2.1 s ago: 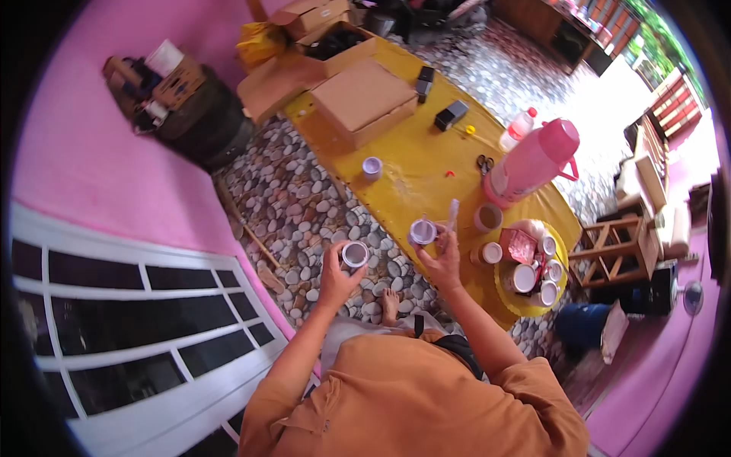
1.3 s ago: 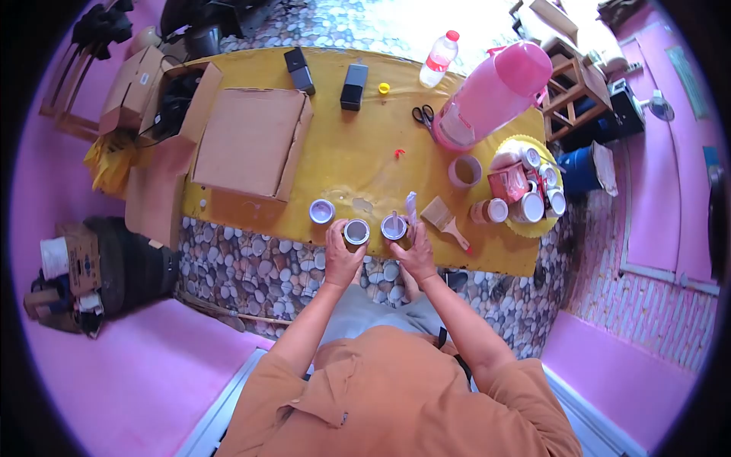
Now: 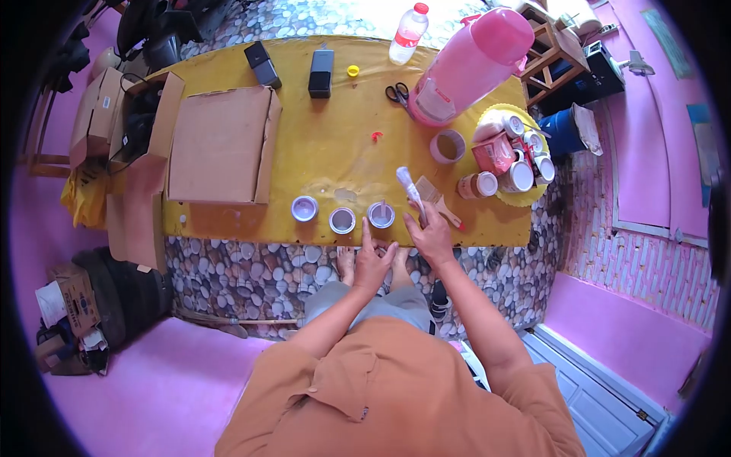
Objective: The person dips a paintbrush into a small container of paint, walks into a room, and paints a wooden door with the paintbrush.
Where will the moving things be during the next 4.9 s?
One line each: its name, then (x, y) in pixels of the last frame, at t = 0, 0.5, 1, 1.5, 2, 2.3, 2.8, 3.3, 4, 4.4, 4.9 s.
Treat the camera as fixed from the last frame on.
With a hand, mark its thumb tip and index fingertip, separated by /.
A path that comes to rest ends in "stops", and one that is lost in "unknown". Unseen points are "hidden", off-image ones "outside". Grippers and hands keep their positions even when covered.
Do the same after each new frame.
small can of lavender paint: (380, 215) (381, 214) (394, 215) (410, 223) (402, 234) (397, 237) (394, 241) (392, 243) (399, 257) stops
paintbrush with lavender-stained bristles: (411, 191) (382, 183) (398, 193) (418, 210) (412, 225) (404, 218) (395, 219) (394, 227) (410, 226) (410, 239) (414, 236)
paint-coated stirring stick: (383, 210) (385, 211) (398, 213) hidden hidden hidden hidden hidden hidden hidden (405, 266)
left hand: (397, 245)/(362, 217) (393, 222)/(363, 200) (404, 227)/(381, 202) (415, 239)/(399, 205) (408, 252)/(396, 218) (404, 256)/(393, 221) (403, 261)/(393, 225) (405, 260)/(392, 226) (406, 274)/(392, 239) stops
right hand: (407, 214)/(415, 205) (388, 204)/(394, 197) (404, 217)/(414, 211) (422, 234)/(431, 228) (420, 251)/(431, 240) (413, 249)/(424, 237) (405, 251)/(418, 238) (403, 264)/(418, 247) (420, 264)/(435, 250) (416, 279)/(431, 264) (419, 276)/(435, 261)

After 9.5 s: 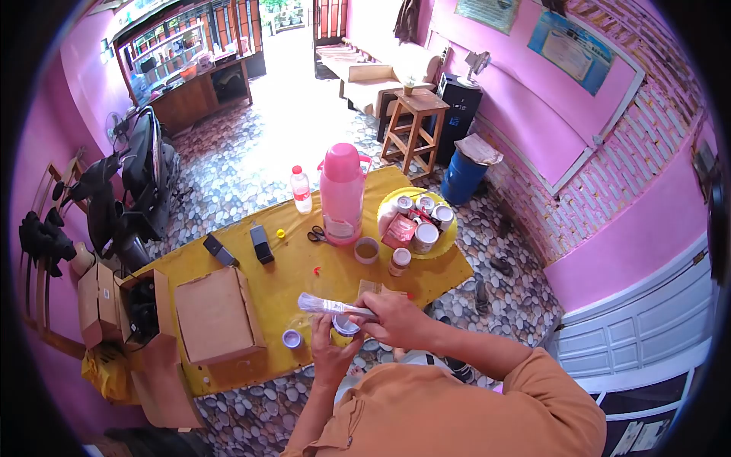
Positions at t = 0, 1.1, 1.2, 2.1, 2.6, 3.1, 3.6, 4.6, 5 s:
small can of lavender paint: (346, 324) (350, 327) (353, 324) (358, 323) (362, 321) (366, 324) stops
paintbrush with lavender-stained bristles: (332, 306) (332, 310) (332, 300) (346, 287) (352, 299) (355, 289) (351, 294) (356, 283) (358, 295)
left hand: (360, 333)/(337, 316) (364, 335)/(342, 313) (367, 335)/(346, 312) (374, 334)/(353, 310) (377, 333)/(356, 308) (379, 336)/(358, 309) (386, 340)/(368, 311) (385, 343)/(363, 314) (383, 342)/(361, 313)
right hand: (355, 323)/(362, 312) (358, 327)/(362, 314) (355, 321)/(360, 307) (363, 306)/(371, 296) (369, 317)/(376, 306) (371, 308)/(377, 298) (374, 307)/(373, 299) (365, 309)/(365, 301) (371, 312)/(374, 300)

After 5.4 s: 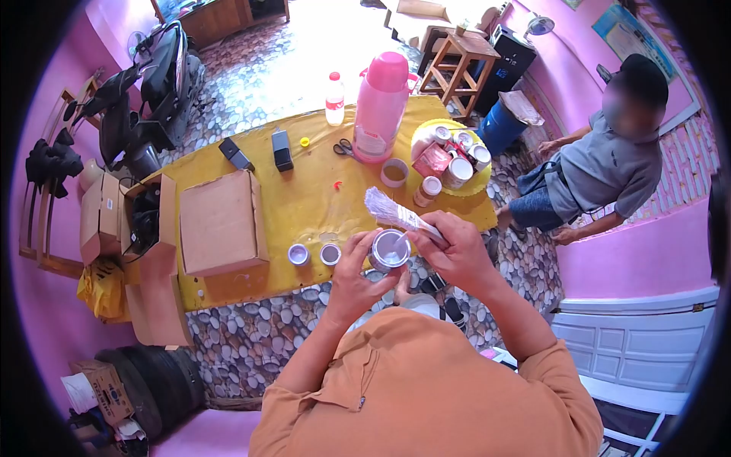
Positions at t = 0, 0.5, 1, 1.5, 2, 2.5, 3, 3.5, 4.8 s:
small can of lavender paint: (389, 250) (389, 251) (387, 252) (382, 252) (379, 250) (378, 248) (379, 244) (378, 246) (413, 253)
paintbrush with lavender-stained bristles: (403, 217) (398, 220) (389, 218) (381, 226) (379, 224) (372, 224) (374, 212) (370, 222) (417, 209)
paint-coated stirring stick: (397, 243) (398, 249) (394, 251) (388, 252) (384, 247) (383, 243) (384, 239) (383, 240) (420, 239)
left hand: (400, 272)/(384, 235) (400, 271)/(383, 232) (399, 272)/(380, 235) (393, 271)/(377, 234) (388, 269)/(372, 232) (390, 265)/(371, 235) (390, 263)/(370, 226) (390, 262)/(371, 231) (419, 276)/(411, 233)
right hand: (413, 240)/(417, 227) (409, 241)/(414, 228) (398, 243)/(404, 232) (394, 246)/(400, 236) (394, 244)/(399, 233) (395, 236)/(395, 221) (391, 233)/(395, 219) (397, 241)/(400, 225) (429, 232)/(426, 211)

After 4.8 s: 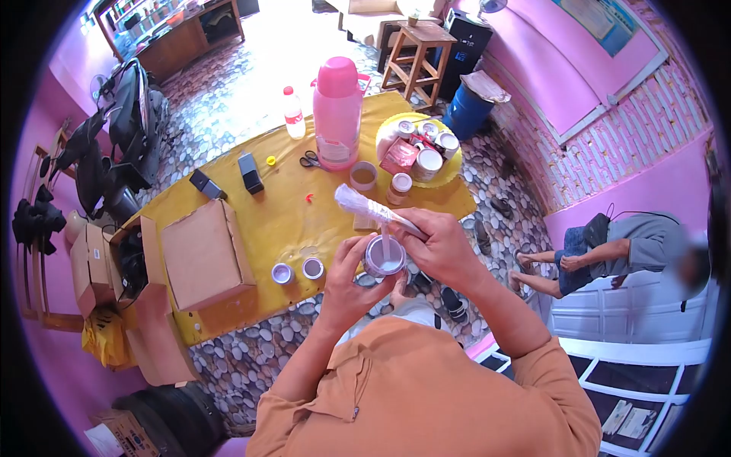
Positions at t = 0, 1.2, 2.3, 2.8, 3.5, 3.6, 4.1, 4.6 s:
small can of lavender paint: (385, 256) (505, 220) (589, 211) (603, 188) (622, 200) (623, 204) (639, 228) (642, 234)
paintbrush with lavender-stained bristles: (378, 213) (536, 292) (561, 314) (593, 270) (616, 267) (621, 270) (630, 288) (626, 292)
paint-coated stirring stick: (386, 242) (507, 210) (591, 208) (606, 189) (624, 200) (626, 205) (641, 229) (643, 237)
left hand: (396, 278)/(379, 237) (507, 239)/(509, 207) (587, 223)/(591, 205) (600, 196)/(606, 185) (619, 206)/(625, 198) (620, 210)/(627, 202) (637, 232)/(640, 228) (639, 236)/(643, 236)
right hand: (394, 233)/(388, 212) (530, 296)/(522, 303) (558, 312)/(551, 317) (590, 267)/(581, 273) (615, 261)/(608, 264) (620, 265)/(614, 267) (630, 283)/(624, 285) (624, 285)/(621, 285)

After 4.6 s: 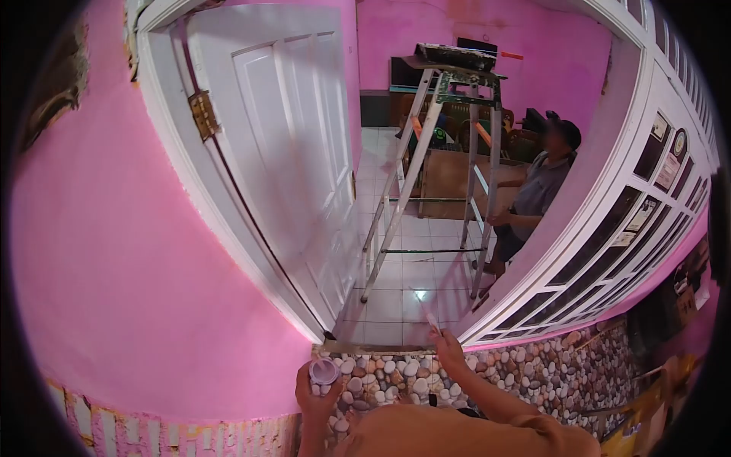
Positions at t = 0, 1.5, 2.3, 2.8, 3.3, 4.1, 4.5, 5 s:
small can of lavender paint: (323, 374) (311, 364) (280, 345) (298, 311) (309, 302) (287, 330) (277, 340) (279, 334)
paintbrush with lavender-stained bristles: (432, 319) (417, 324) (389, 290) (391, 242) (387, 233) (368, 269) (353, 245) (370, 282)
paint-coated stirring stick: (320, 363) (307, 353) (276, 334) (292, 301) (302, 294) (280, 323) (270, 332) (273, 326)
left hand: (340, 380)/(317, 364) (329, 372)/(308, 355) (296, 354)/(277, 338) (312, 315)/(293, 303) (325, 307)/(304, 296) (303, 335)/(281, 325) (292, 343)/(270, 334) (295, 338)/(275, 328)
right hand: (435, 335)/(431, 337) (424, 342)/(415, 337) (396, 309)/(391, 299) (399, 256)/(395, 255) (396, 245)/(392, 246) (375, 279)/(373, 278) (356, 250)/(356, 253) (375, 288)/(374, 290)

